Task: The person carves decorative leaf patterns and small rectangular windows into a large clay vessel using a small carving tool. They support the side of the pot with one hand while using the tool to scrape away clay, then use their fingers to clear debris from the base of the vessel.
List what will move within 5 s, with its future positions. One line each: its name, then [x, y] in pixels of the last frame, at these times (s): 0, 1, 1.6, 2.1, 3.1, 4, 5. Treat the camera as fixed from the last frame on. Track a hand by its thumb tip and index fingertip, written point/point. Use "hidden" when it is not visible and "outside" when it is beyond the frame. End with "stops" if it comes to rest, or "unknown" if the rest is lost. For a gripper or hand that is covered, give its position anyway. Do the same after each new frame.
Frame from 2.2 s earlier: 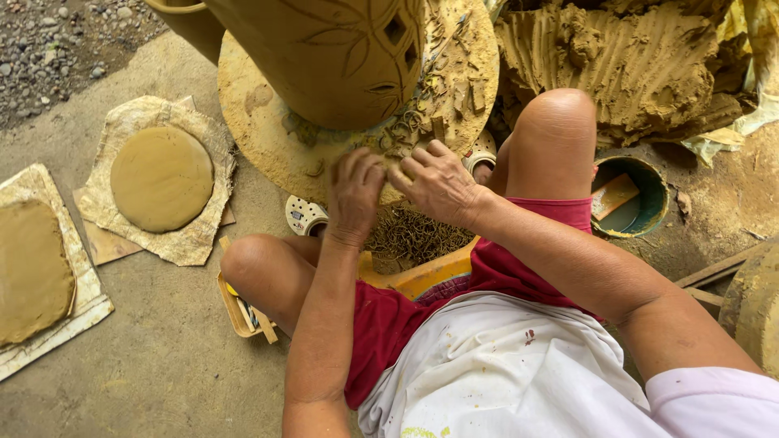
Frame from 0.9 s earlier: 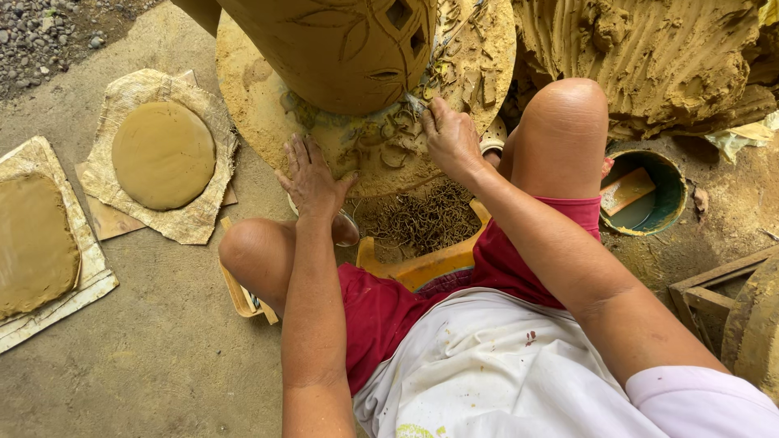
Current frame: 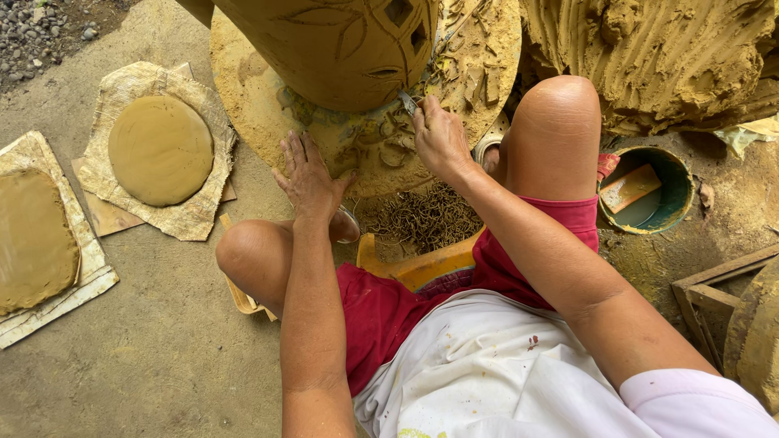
left hand: [357, 175]/[303, 133] [352, 178]/[310, 138] [355, 174]/[306, 133] [358, 175]/[305, 135] [354, 174]/[307, 135] [372, 174]/[315, 144] [380, 174]/[316, 144]
right hand: [417, 111]/[421, 121] [408, 128]/[407, 110] [423, 121]/[429, 130] [421, 118]/[426, 127] [396, 119]/[399, 117] [400, 112]/[404, 114] [416, 106]/[418, 120]

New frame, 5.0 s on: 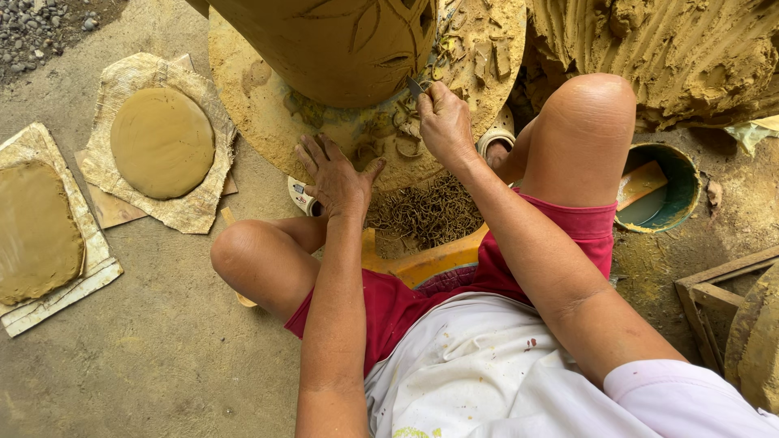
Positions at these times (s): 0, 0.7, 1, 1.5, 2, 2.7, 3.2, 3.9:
small metal carving knife: [417, 88] [413, 83] [407, 81] [427, 85] [421, 82] [418, 82] [425, 81] [436, 83]
left hand: [386, 167]/[320, 136] [385, 164]/[321, 134] [380, 167]/[322, 137] [385, 165]/[318, 134] [385, 164]/[318, 134] [385, 164]/[318, 134] [380, 162]/[321, 132] [430, 142]/[410, 104]
right hand: [424, 96]/[425, 111] [417, 93]/[420, 99] [419, 104]/[415, 99] [441, 89]/[447, 103] [443, 74]/[438, 77] [440, 77]/[435, 78] [442, 87]/[441, 86] [447, 86]/[459, 99]

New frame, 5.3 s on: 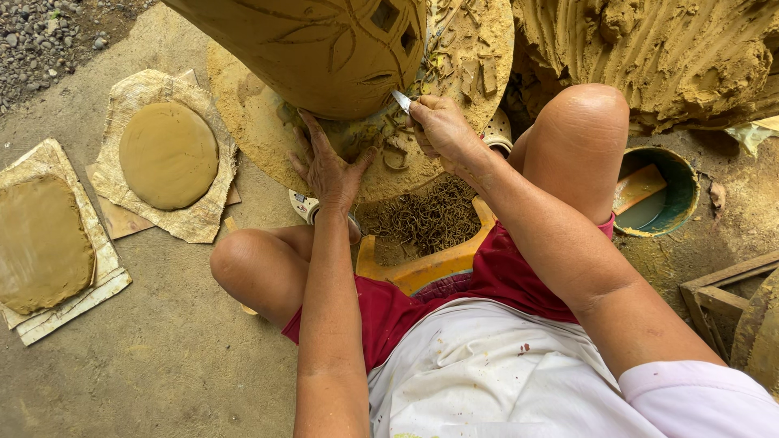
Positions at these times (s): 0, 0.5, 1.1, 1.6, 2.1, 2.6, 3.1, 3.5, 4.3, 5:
small metal carving knife: [405, 103] [406, 104] [406, 108] [398, 105] [389, 104] [390, 105] hidden hidden [416, 100] [413, 97]
left hand: [378, 151]/[302, 109] [378, 153]/[303, 109] [332, 117]/[239, 68] [342, 119]/[244, 68] [349, 119]/[246, 72] [349, 120]/[246, 75] [353, 117]/[250, 79] [356, 117]/[252, 86] stops
right hand: [411, 106]/[412, 123] [413, 105]/[413, 122] [414, 108]/[412, 123] [401, 105]/[404, 120] [391, 98]/[394, 115] [394, 103]/[394, 119] [387, 100]/[386, 111] [386, 95]/[384, 108] [426, 105]/[424, 115] [422, 100]/[420, 109]

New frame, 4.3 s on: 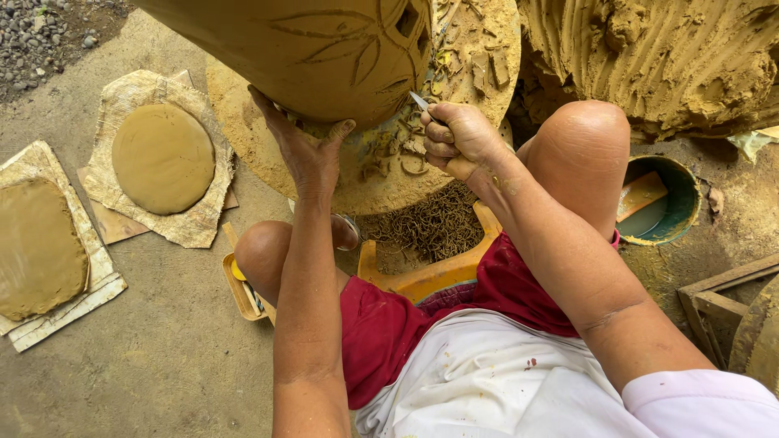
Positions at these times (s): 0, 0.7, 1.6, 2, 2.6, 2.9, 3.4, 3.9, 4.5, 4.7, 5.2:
small metal carving knife: [421, 103] [418, 100] hidden hidden [408, 115] [408, 114] [411, 115] [410, 111] [408, 112] [404, 107] [406, 122]
right hand: [431, 109]/[429, 119] [427, 103]/[425, 113] [401, 95]/[403, 111] [392, 103]/[386, 121] [421, 116]/[423, 121] [415, 114]/[416, 127] [418, 114]/[417, 130] [419, 111]/[417, 127] [418, 111]/[414, 127] [410, 105]/[405, 119] [415, 122]/[413, 137]

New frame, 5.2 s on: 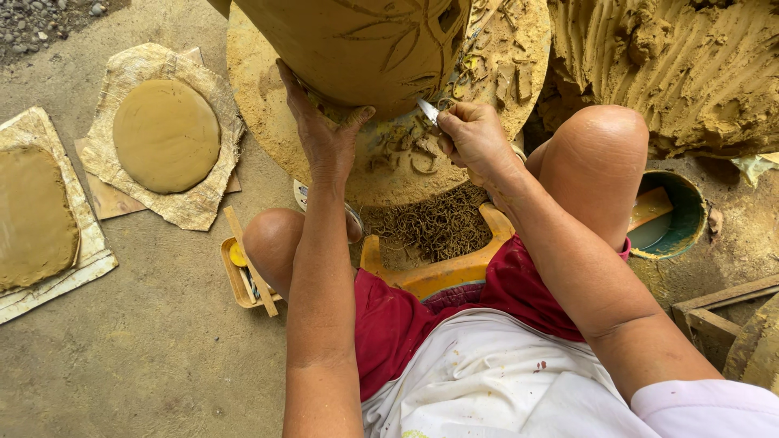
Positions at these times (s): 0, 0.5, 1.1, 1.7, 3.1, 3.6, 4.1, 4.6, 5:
small metal carving knife: [431, 113] [427, 106] [435, 102] [438, 107] [418, 98] [417, 92] [420, 91] [412, 95] [406, 95]
left hand: [377, 112]/[285, 60] [380, 111]/[284, 62] [377, 109]/[285, 61] [378, 110]/[284, 62] [400, 184]/[350, 147] stops
right hand: [440, 114]/[437, 130] [435, 106]/[435, 123] [444, 102]/[439, 114] [448, 103]/[445, 111] [426, 99]/[424, 111] [425, 91]/[426, 103] [426, 87]/[425, 98] [416, 94]/[417, 105] [407, 90]/[407, 101]

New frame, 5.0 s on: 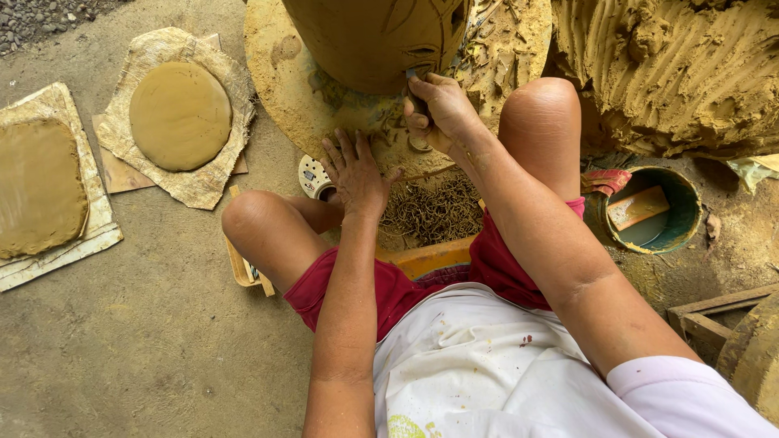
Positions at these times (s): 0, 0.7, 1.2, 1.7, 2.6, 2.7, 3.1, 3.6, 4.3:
small metal carving knife: [413, 80] [430, 133] [449, 110] [470, 84] [475, 87] [474, 87] [454, 90] [429, 65] [443, 36]
large carved clay vessel: [379, 36] [379, 36] [376, 18] [372, 12] outside outside outside outside outside
left hand: [401, 174]/[355, 130] [390, 172]/[363, 128] [400, 165]/[398, 161] [370, 160]/[361, 155] [375, 170]/[303, 153] [374, 171]/[301, 157] [385, 174]/[314, 160] [364, 114]/[272, 94] [398, 66]/outside
right hand: [414, 76]/[413, 86] [437, 141]/[445, 148] [427, 165]/[430, 160] [475, 99]/[471, 108] [479, 98]/[478, 109] [479, 97]/[479, 108] [459, 101]/[458, 113] [435, 81]/[441, 91] [450, 48]/[461, 69]

